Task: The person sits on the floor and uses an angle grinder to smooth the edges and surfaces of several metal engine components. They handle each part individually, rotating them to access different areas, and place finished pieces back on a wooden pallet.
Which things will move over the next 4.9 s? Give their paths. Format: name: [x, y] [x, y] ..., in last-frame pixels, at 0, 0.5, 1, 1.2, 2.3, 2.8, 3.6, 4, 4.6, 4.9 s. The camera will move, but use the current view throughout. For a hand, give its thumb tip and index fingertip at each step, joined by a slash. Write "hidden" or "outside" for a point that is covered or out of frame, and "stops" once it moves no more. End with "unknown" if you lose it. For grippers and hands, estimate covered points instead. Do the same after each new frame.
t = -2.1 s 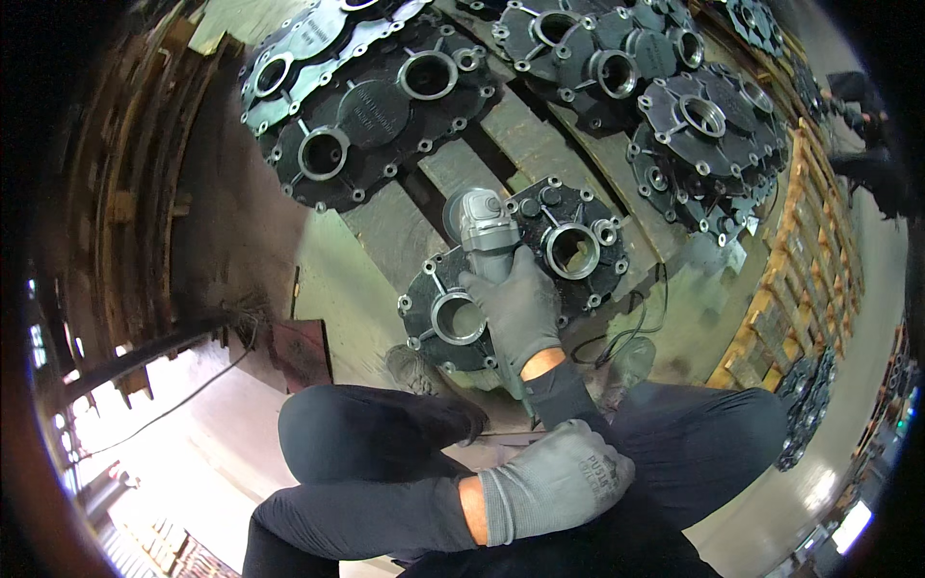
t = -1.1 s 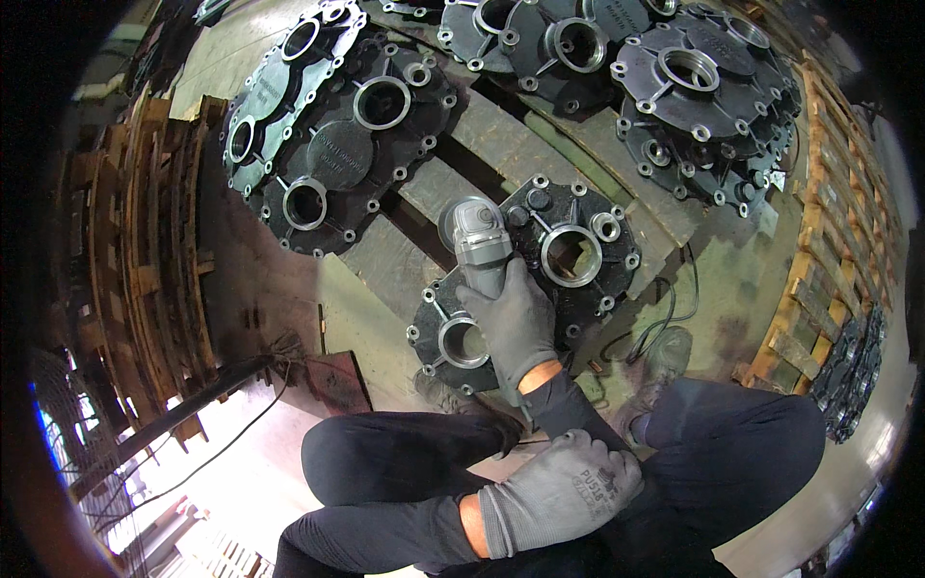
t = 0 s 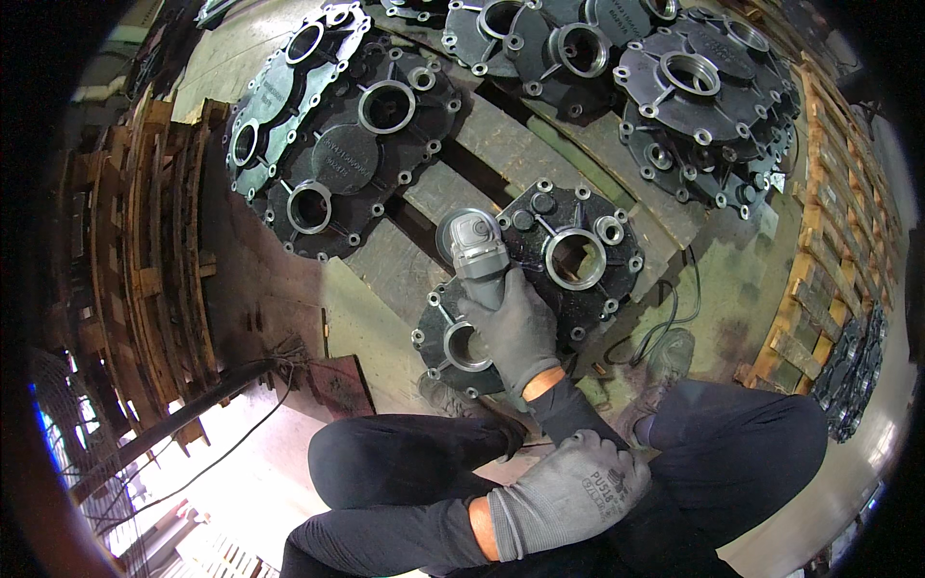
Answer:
grey corded angle grinder: [488, 289] [500, 284] [464, 304] [439, 326] [609, 186] [605, 182] [741, 188] [825, 300] [849, 369] [842, 374]
left hand: [603, 488]/[633, 455] [604, 486]/[630, 449] [613, 501]/[640, 470] [633, 517]/[659, 484] [654, 513]/[652, 504] [651, 509]/[650, 498] [673, 400]/[668, 385] [580, 378]/[578, 367] [570, 301]/[573, 266] [584, 273]/[582, 235]
right hand: [465, 305]/[500, 281] [475, 297]/[510, 276] [448, 327]/[481, 271] [427, 352]/[454, 291] [598, 212]/[608, 166] [600, 206]/[601, 153] [674, 178]/[678, 122] [848, 249]/[831, 201] [907, 329]/[884, 285] [903, 327]/[873, 288]

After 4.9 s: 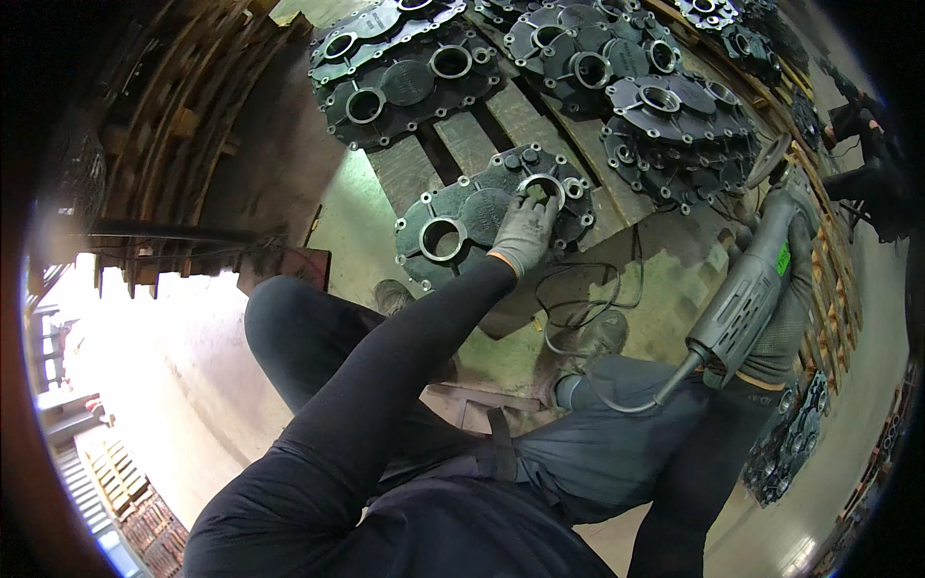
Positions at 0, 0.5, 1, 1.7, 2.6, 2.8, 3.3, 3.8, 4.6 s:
grey corded angle grinder: [752, 277] [738, 290] [730, 278] [728, 273] [726, 277] [717, 275] [665, 244] [609, 233] [593, 254]
black oval metal gearbox cover: [493, 215] [477, 267] [473, 268] [483, 255] [462, 153] [457, 159] [476, 189] [477, 189] [486, 222]
left hand: [546, 224]/[552, 196] [517, 307]/[536, 276] [486, 307]/[495, 266] [477, 284]/[493, 244] [487, 172]/[476, 154] [473, 181]/[472, 164] [504, 234]/[491, 210] [518, 237]/[496, 207] [506, 335]/[499, 327]
right hand: [799, 222]/[769, 208] [788, 233]/[755, 221] [774, 223]/[744, 218] [771, 223]/[734, 214] [760, 222]/[736, 222] [749, 217]/[726, 218] [672, 195]/[663, 205] [600, 206]/[610, 206] [567, 238]/[589, 235]

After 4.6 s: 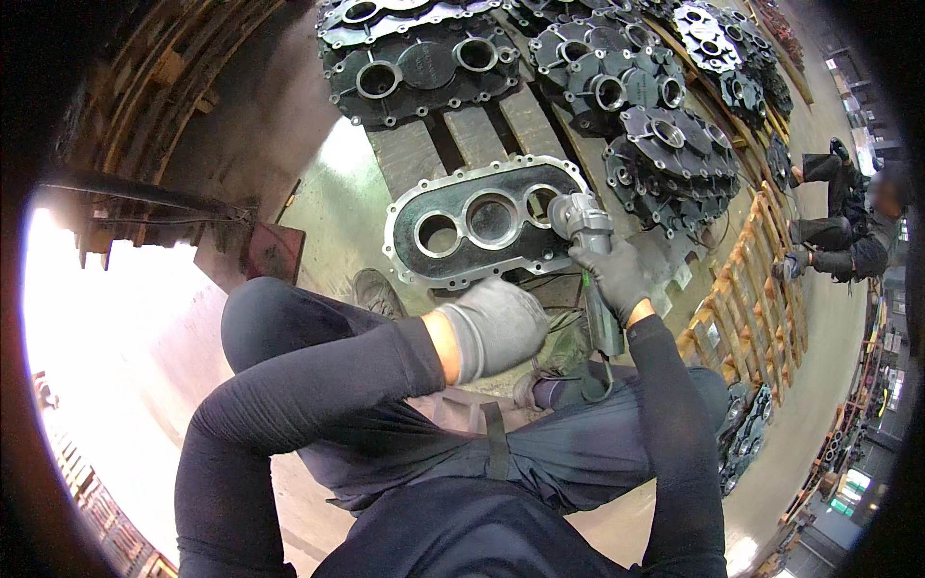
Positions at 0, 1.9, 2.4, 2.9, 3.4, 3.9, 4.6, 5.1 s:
grey corded angle grinder: [596, 267] [505, 240] [481, 242] [469, 260] [505, 276] [532, 265] [574, 263] [588, 252]
left hand: [522, 339]/[514, 331] [541, 376]/[538, 359] [539, 381]/[540, 361] [508, 383]/[526, 371] [545, 389]/[540, 375] [552, 386]/[546, 374] [550, 392]/[554, 379] [554, 389]/[555, 377]
right hand: [575, 251]/[591, 249] [485, 249]/[502, 235] [460, 254]/[482, 233] [469, 280]/[478, 241] [510, 299]/[504, 245] [534, 290]/[534, 234] [579, 286]/[573, 229] [595, 275]/[590, 220]

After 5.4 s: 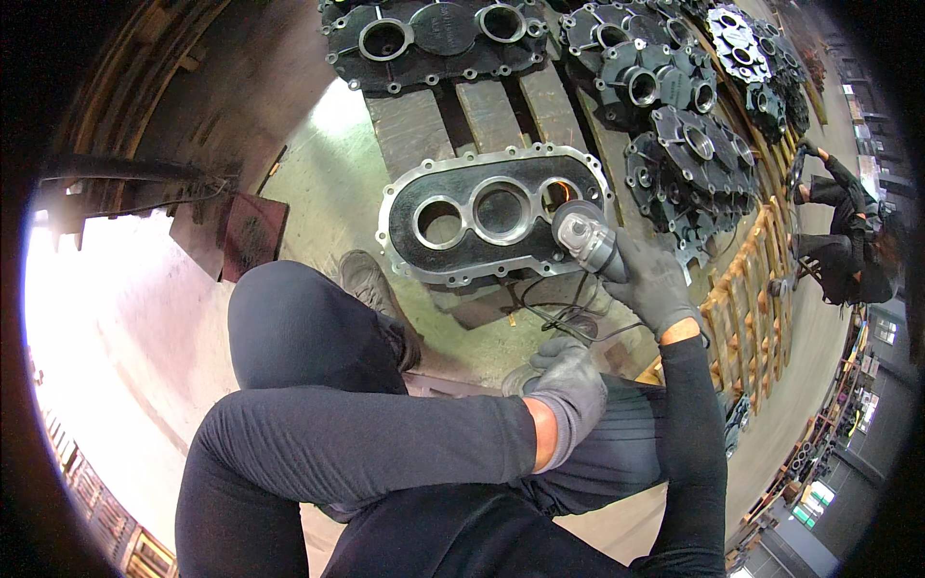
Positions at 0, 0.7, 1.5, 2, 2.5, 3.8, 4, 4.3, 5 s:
grey corded angle grinder: [610, 262] [620, 239] [599, 268] [623, 266] [621, 246] [485, 206] [465, 211] [444, 226] [453, 308]
left hand: [547, 402]/[547, 388] [542, 403]/[542, 393] [548, 398]/[546, 386] [539, 402]/[537, 395] [546, 402]/[546, 385] [614, 423]/[613, 412] [627, 389]/[628, 383] [666, 386]/[676, 395] [649, 450]/[655, 451]
right hand: [606, 281]/[608, 226] [602, 246]/[617, 215] [588, 250]/[591, 250] [603, 260]/[618, 251] [601, 245]/[625, 226] [464, 221]/[486, 180] [450, 228]/[466, 183] [428, 248]/[443, 197] [445, 334]/[450, 277]

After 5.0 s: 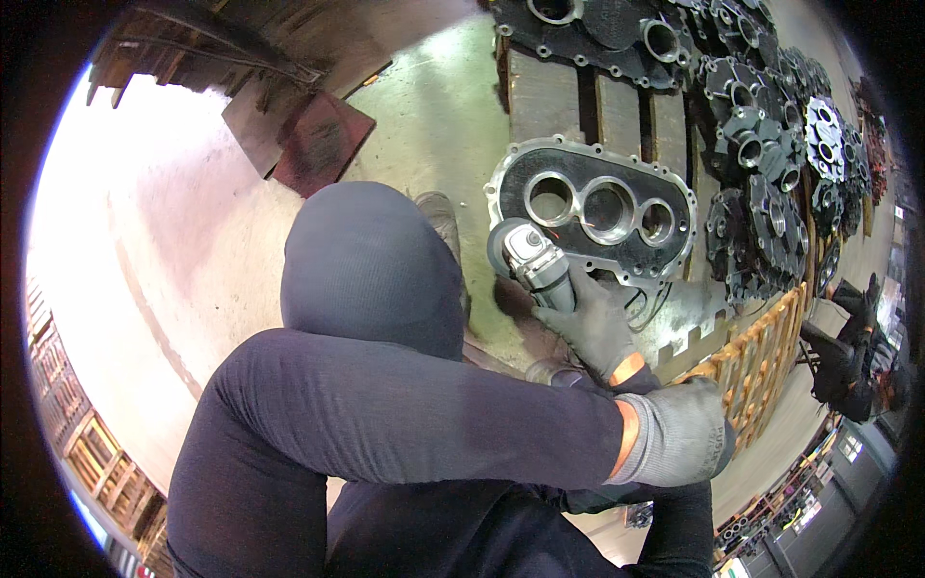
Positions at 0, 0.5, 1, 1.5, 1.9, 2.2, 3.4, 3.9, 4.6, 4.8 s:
grey corded angle grinder: [554, 290] [577, 316] [610, 325] [630, 333] [641, 346] [659, 343] [733, 328] [781, 401] [773, 396] [775, 395]
black oval metal gearbox cover: [594, 211] [594, 211] [594, 211] [594, 211] [594, 211] [594, 211] [594, 211] [594, 198] stops
left hand: [685, 471]/[685, 474] [656, 457]/[660, 446] [648, 448]/[651, 433] [650, 442]/[644, 433] [637, 440]/[637, 429] [640, 439]/[642, 427] [621, 378]/[620, 369] [563, 246]/[587, 220] [570, 232]/[571, 215] [570, 235]/[572, 221]
right hand: [538, 312]/[560, 261] [562, 336]/[588, 302] [592, 341]/[617, 303] [612, 344]/[634, 316] [623, 353]/[649, 327] [642, 348]/[667, 322] [746, 306]/[742, 300] [820, 403]/[808, 371] [811, 393]/[794, 363] [811, 389]/[795, 362]

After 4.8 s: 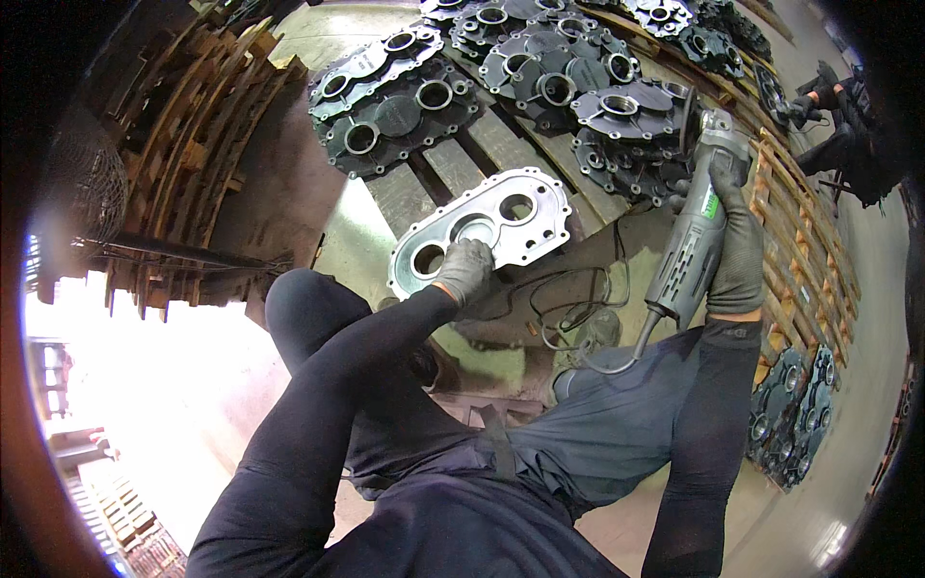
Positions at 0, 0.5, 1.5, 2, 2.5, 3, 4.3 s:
grey corded angle grinder: [702, 221] [684, 215] [664, 215] [650, 209] [639, 211] [648, 210] [562, 170]
black oval metal gearbox cover: [478, 234] [483, 267] [448, 217] [439, 206] [473, 224] [478, 176] [469, 230]
left hand: [482, 268]/[478, 258] [491, 304]/[484, 293] [434, 217]/[438, 202] [437, 190]/[428, 176] [466, 235]/[485, 208] [481, 188]/[502, 164] [532, 348]/[537, 341]
right hand: [717, 169]/[695, 174] [691, 161]/[677, 165] [667, 168]/[659, 170] [647, 161]/[644, 168] [637, 163]/[628, 173] [644, 163]/[638, 175] [544, 147]/[558, 164]

